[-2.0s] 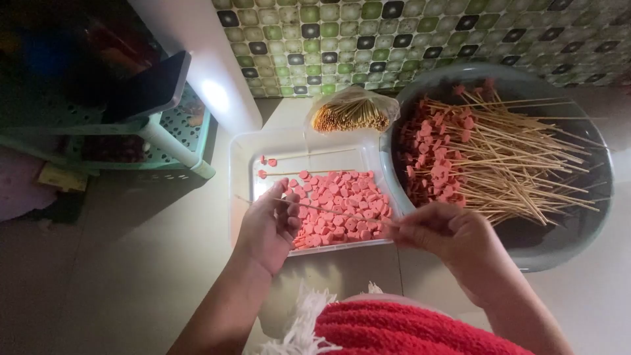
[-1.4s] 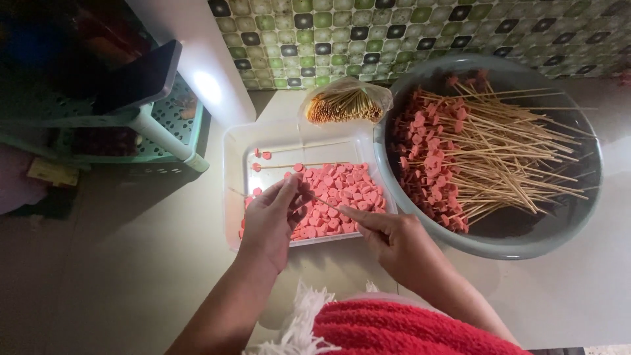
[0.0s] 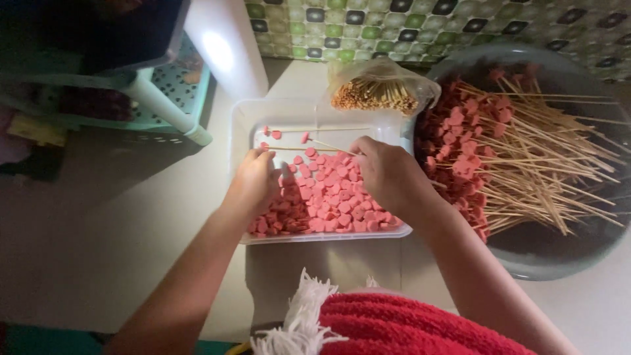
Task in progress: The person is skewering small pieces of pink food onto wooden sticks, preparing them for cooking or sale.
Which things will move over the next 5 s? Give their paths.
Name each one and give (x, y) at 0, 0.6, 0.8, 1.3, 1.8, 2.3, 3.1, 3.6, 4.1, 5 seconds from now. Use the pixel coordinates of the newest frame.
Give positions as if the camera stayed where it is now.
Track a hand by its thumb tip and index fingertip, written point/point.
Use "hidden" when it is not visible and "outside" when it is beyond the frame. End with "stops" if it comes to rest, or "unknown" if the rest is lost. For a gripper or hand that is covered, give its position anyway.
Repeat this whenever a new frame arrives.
wooden skewer: (363, 157) (357, 159) (336, 144) (332, 149) (320, 127) (321, 136) stops
left hand: (276, 170)/(272, 154) (268, 139)/(266, 137) (265, 158)/(265, 135) (281, 180)/(285, 168) (283, 157)/(284, 133) (274, 137)/(277, 137) (271, 141)/(272, 143) (284, 175)/(274, 152) (288, 192)/(285, 187) (309, 180)/(302, 176)
right hand: (363, 159)/(350, 157) (358, 157)/(346, 162) (336, 150)/(329, 152) (318, 155)/(322, 152) (318, 131)/(313, 129) (325, 131)/(324, 133) (334, 132)/(333, 139) (334, 129)/(335, 137) (388, 97)/(384, 98) (601, 74)/(565, 77)

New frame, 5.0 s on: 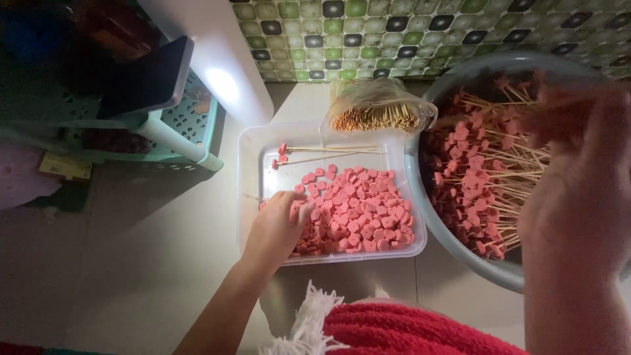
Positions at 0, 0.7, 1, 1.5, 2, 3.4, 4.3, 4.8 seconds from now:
wooden skewer: hidden (389, 246) (389, 236) (405, 229) (410, 231) (427, 239) (498, 245) (511, 239)
left hand: (312, 204)/(306, 200) (335, 241)/(347, 238) (343, 248)/(332, 198) (331, 229)/(330, 224) (328, 228)/(331, 226) (376, 205)/(384, 201) (459, 206)/(456, 190) (469, 203)/(474, 187)
right hand: (592, 98)/(555, 102) (412, 270)/(399, 256) (411, 251)/(398, 244) (423, 248)/(411, 238) (433, 254)/(417, 241) (447, 256)/(426, 236) (521, 273)/(503, 247) (532, 265)/(510, 232)

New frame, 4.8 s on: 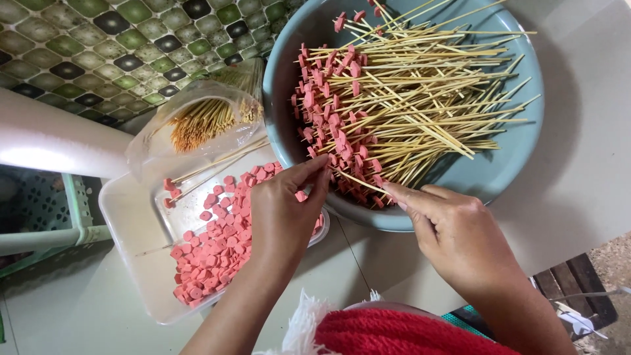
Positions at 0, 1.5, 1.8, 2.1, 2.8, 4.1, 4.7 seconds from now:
bunch of skewers with pink slices: (392, 106) (392, 106) (392, 106) (392, 106) (392, 106) (385, 119) (386, 118)
left hand: (327, 174)/(326, 156) (163, 197)/(164, 199) (170, 180)/(164, 190) (183, 185)/(176, 192) (211, 115)/(219, 110) (222, 129)/(214, 120) (396, 203)/(343, 116)
right hand: (410, 208)/(381, 184) (383, 206)/(367, 188) (393, 209)/(380, 195) (396, 210)/(384, 197) (382, 216)/(372, 201) (370, 70)/(384, 29) (357, 99)/(363, 49)

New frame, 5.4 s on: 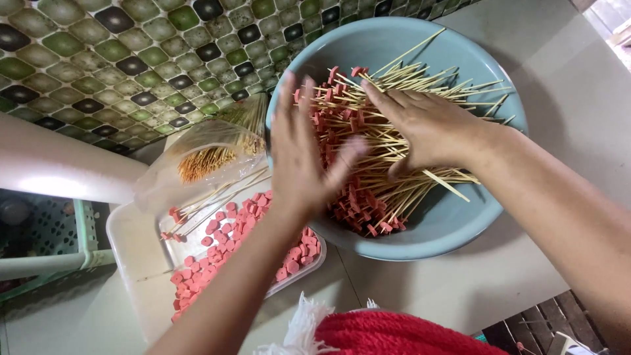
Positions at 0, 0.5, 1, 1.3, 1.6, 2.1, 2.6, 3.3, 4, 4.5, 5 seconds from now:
left hand: (363, 142)/(306, 80) (354, 102)/(335, 82) (405, 61)/(400, 51) (394, 83)/(354, 79) (392, 88)/(332, 104) (367, 65)/(337, 85) (370, 84)/(347, 89) (404, 85)/(395, 96) (400, 86)/(398, 87) (446, 63)/(406, 115) (445, 218)/(418, 110)
right hand: (388, 184)/(365, 78) (415, 194)/(380, 97) (430, 180)/(395, 114) (422, 186)/(393, 91) (432, 175)/(412, 84) (417, 167)/(404, 51) (417, 178)/(376, 82) (429, 199)/(411, 81) (425, 195)/(403, 93) (428, 184)/(403, 94) (422, 177)/(406, 93)

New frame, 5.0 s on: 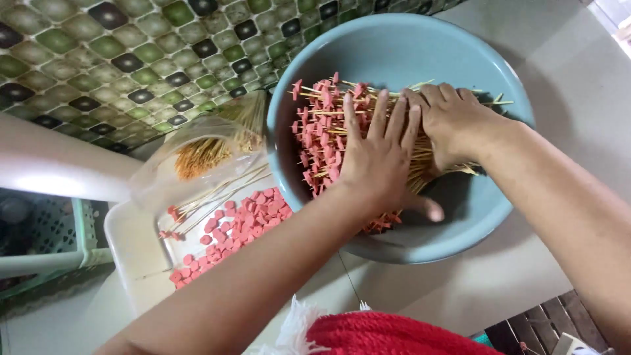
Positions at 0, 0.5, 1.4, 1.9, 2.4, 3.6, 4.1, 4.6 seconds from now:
plastic bag of bare skewers: (212, 150) (212, 150) (212, 150) (212, 150) (212, 150) (206, 140) (223, 137) (223, 137)
bunch of skewers with pink slices: (375, 146) (375, 142) (389, 145) (377, 145) (389, 139) stops
left hand: (446, 217)/(418, 106) (409, 206)/(412, 109) (301, 65)/(304, 53) (288, 126)/(288, 92) (319, 119)/(331, 105) (185, 104)/(176, 119) (214, 72)/(203, 58) (353, 132)/(336, 98)
right hand: (423, 175)/(406, 89) (419, 182)/(420, 107) (388, 156)/(385, 130) (465, 37)/(447, 48) unknown

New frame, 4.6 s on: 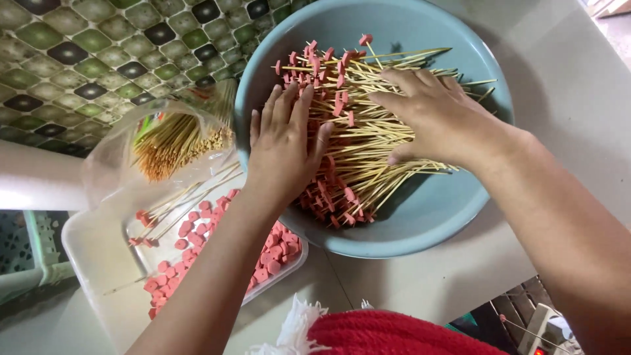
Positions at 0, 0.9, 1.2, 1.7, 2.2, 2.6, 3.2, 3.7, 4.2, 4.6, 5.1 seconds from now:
bunch of skewers with pink slices: (363, 130) (364, 132) (364, 133) (366, 135) (364, 136) (364, 136) (364, 135) (365, 138) (353, 192) stops
left hand: (329, 125)/(308, 88) (327, 131)/(310, 99) (326, 131)/(312, 97) (327, 124)/(299, 83) (333, 94)/(326, 65) (316, 94)/(301, 80) (344, 88)/(331, 69) (326, 90)/(319, 55) (240, 275)/(236, 250) (190, 310)/(189, 301) (170, 327)/(175, 329)
right hand: (390, 166)/(370, 95) (350, 63)/(348, 42) (352, 78)/(333, 59) (341, 170)/(332, 74) (365, 177)/(335, 84) (379, 187)/(358, 79) (382, 182)/(361, 83) (372, 164)/(379, 70) (345, 242)/(334, 199) (257, 342)/(244, 299) (300, 297)/(250, 291)

